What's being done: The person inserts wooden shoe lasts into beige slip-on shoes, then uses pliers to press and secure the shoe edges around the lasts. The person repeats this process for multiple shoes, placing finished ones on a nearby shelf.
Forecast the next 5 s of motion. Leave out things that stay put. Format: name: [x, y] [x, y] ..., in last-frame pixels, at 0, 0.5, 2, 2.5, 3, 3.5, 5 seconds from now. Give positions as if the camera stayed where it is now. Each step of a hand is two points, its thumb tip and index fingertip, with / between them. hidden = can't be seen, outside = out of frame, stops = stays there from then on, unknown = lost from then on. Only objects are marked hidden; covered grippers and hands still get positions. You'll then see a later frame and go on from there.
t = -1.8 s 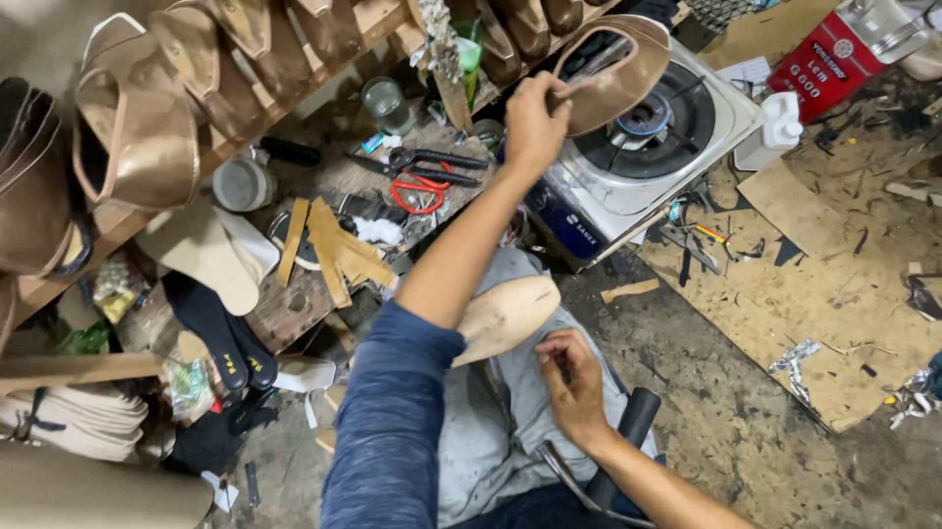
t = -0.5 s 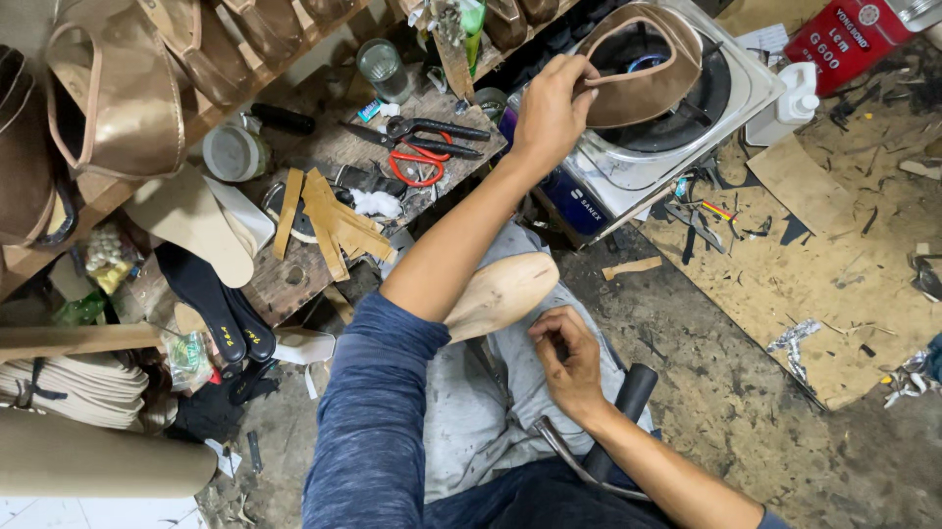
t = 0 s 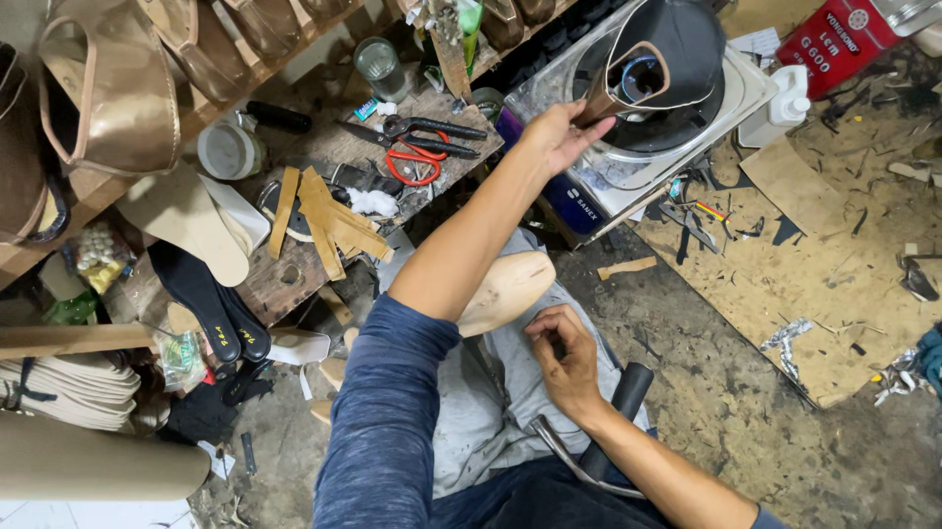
bronze-beige slip-on shoe upper: [655, 62] [646, 83] [472, 296] [478, 298] [487, 297] [480, 302] [480, 300]
wooden shoe last: [500, 291] [500, 291] [451, 311] [456, 311] [482, 308] [479, 312] [462, 316]
left hand: [586, 93]/[597, 99] [592, 98]/[588, 84] [381, 364]/[372, 342] [386, 363]/[376, 341] [409, 381]/[395, 347] [413, 383]/[391, 353] [396, 379]/[383, 358]
right hand: [540, 339]/[532, 333] [541, 337]/[536, 330] [540, 249]/[552, 252] [551, 246]/[554, 247] [566, 237]/[565, 242] [564, 239]/[568, 244] [548, 244]/[561, 248]

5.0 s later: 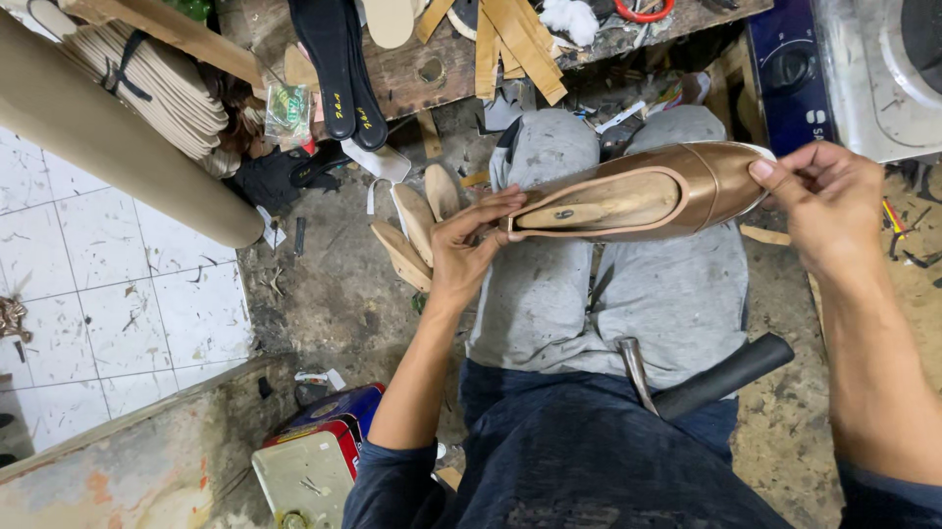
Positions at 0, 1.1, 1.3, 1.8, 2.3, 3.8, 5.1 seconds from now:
bronze-beige slip-on shoe upper: [648, 193] [642, 191] [634, 192] [640, 192] [632, 190] [631, 190] [663, 106]
wooden shoe last: [618, 201] [615, 197] [608, 199] [616, 200] [606, 198] [598, 196] [663, 122]
left hand: [519, 235]/[517, 207] [519, 235]/[515, 195] [514, 234]/[512, 196] [524, 233]/[520, 194] [509, 228]/[511, 196] [493, 221]/[503, 192] [662, 153]/[678, 80]
right hand: [757, 164]/[770, 176] [758, 167]/[761, 173] [752, 167]/[755, 173] [755, 168]/[751, 174] [752, 171]/[752, 173] [750, 169]/[749, 175] [803, 28]/[768, 80]

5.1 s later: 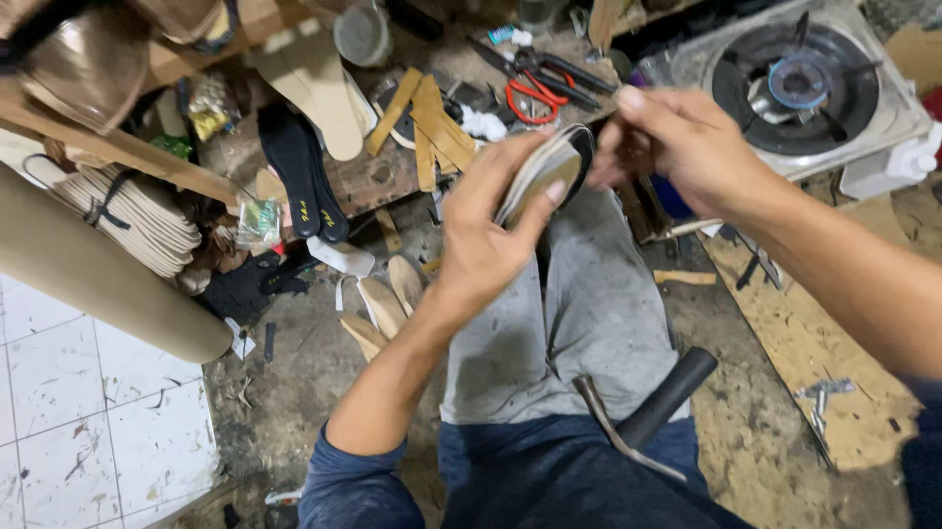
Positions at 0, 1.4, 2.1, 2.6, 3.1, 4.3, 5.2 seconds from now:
bronze-beige slip-on shoe upper: [545, 169] [555, 162] [589, 234] [599, 252] [586, 189] [563, 182] [548, 220]
wooden shoe last: [548, 179] [549, 170] [559, 220] [566, 234] [584, 200] [561, 201] [551, 232]
black lasting pliers: [567, 76] hidden [714, 300] [788, 337] [747, 245] [618, 212] [682, 294]
left hand: [549, 199]/[542, 148] [557, 153]/[544, 100] [609, 252]/[628, 200] [618, 275]/[645, 227] [595, 199]/[612, 143] [554, 177]/[578, 126] [541, 170]/[524, 101]
right hand: [622, 111]/[614, 145] [720, 496]/[676, 501] [706, 320]/[680, 290] [712, 313]/[722, 300] [643, 219]/[680, 233] [591, 218]/[615, 199] [614, 259]/[619, 252]

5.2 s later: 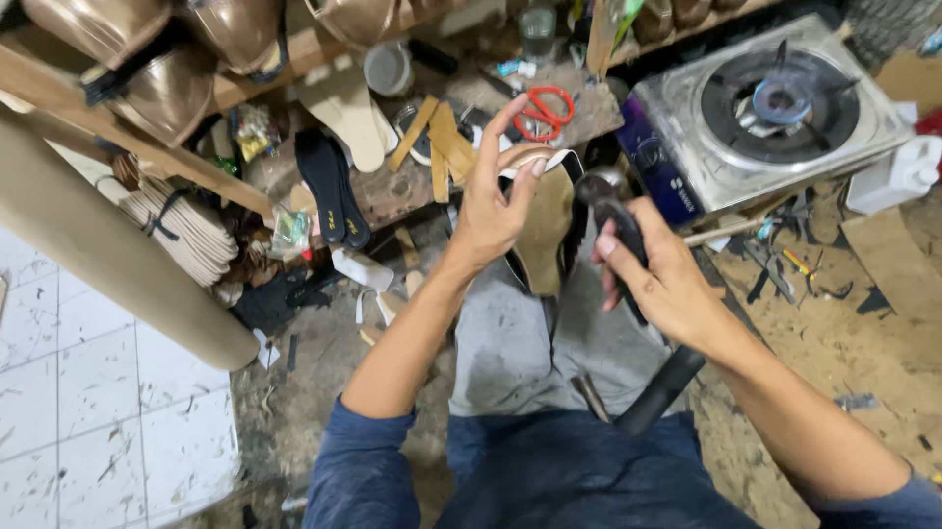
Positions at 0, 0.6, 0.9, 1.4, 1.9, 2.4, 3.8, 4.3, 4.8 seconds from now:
bronze-beige slip-on shoe upper: [542, 213] [550, 279] [547, 285] [548, 287] [549, 290] [540, 286] [541, 225] [549, 264] [573, 361]
wooden shoe last: [545, 223] [549, 281] [545, 288] [547, 290] [548, 292] [540, 288] [532, 195] [556, 290] [577, 389]
black lasting pliers: [621, 228] [541, 195] [522, 188] [546, 186] [543, 203] [540, 383] stops
left hand: [535, 169]/[518, 111] [549, 234]/[535, 175] [550, 240]/[550, 203] [552, 242]/[551, 204] [555, 240]/[553, 201] [545, 251]/[539, 211] [491, 186]/[515, 171] [525, 280]/[534, 241] [532, 340]/[530, 317]
right hand: [598, 242]/[605, 239] [567, 222]/[580, 224] [561, 230]/[573, 224] [571, 233]/[584, 225] [564, 236]/[580, 230] [600, 354]/[598, 346] [582, 303]/[584, 243] [619, 265]/[605, 235] [622, 329]/[625, 319]

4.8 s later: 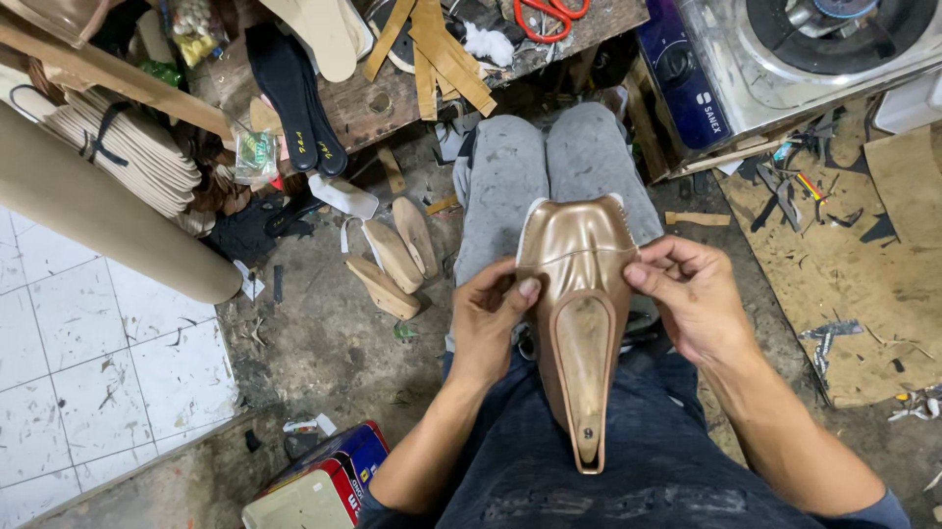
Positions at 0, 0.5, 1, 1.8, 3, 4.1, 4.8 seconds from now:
bronze-beige slip-on shoe upper: [580, 309] [584, 318] [585, 320] [535, 141] [538, 155] [535, 146] [527, 130]
wooden shoe last: [583, 338] [585, 355] [588, 349] [535, 141] [511, 144] [543, 146] [527, 137]
black lasting pliers: [636, 344] hidden hidden [550, 346] [601, 178] [639, 158] [608, 213]
left hand: [537, 287]/[533, 261] [524, 274]/[526, 288] [532, 275]/[597, 271] [598, 156]/[581, 148] [545, 160]/[561, 115] [584, 151]/[599, 92] [486, 149]/[441, 112]
right hand: [635, 273]/[639, 263] [647, 279]/[657, 275] [635, 272]/[629, 267] [554, 353]/[555, 328] [586, 189]/[605, 184] [636, 162]/[630, 161] [591, 199]/[590, 210]

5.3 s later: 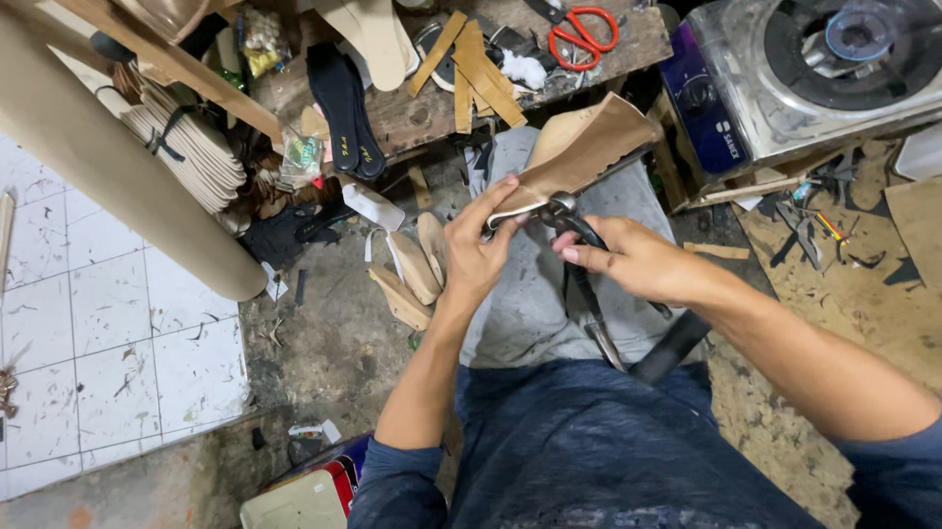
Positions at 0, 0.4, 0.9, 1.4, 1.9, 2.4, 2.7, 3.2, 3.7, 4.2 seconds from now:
bronze-beige slip-on shoe upper: [577, 165] [580, 161] [568, 150] [572, 153] [570, 151] [578, 167] [588, 225] [544, 144] [560, 159] [576, 157]
wooden shoe last: [567, 147] [570, 145] [572, 156] [576, 161] [574, 159] [589, 145] [601, 207] [553, 175] [565, 192] [604, 177]
black lasting pliers: [578, 250] [575, 231] [537, 201] [546, 210] [578, 241] [560, 303] stops
left hand: [517, 216]/[511, 180] [519, 217]/[515, 179] [500, 193]/[499, 161] [517, 172]/[514, 148] [517, 198]/[507, 155] [511, 219]/[511, 172] [507, 211]/[507, 164] [540, 199]/[538, 170] [547, 210]/[550, 176] [532, 172]/[545, 147]
right hand: [569, 256]/[563, 251] [571, 246]/[585, 241] [534, 223]/[552, 216] [552, 227]/[563, 212] [549, 219]/[555, 199] [639, 180]/[657, 143] [642, 214]/[637, 189] [595, 253]/[600, 219] [619, 241]/[612, 227] [604, 244]/[616, 203]

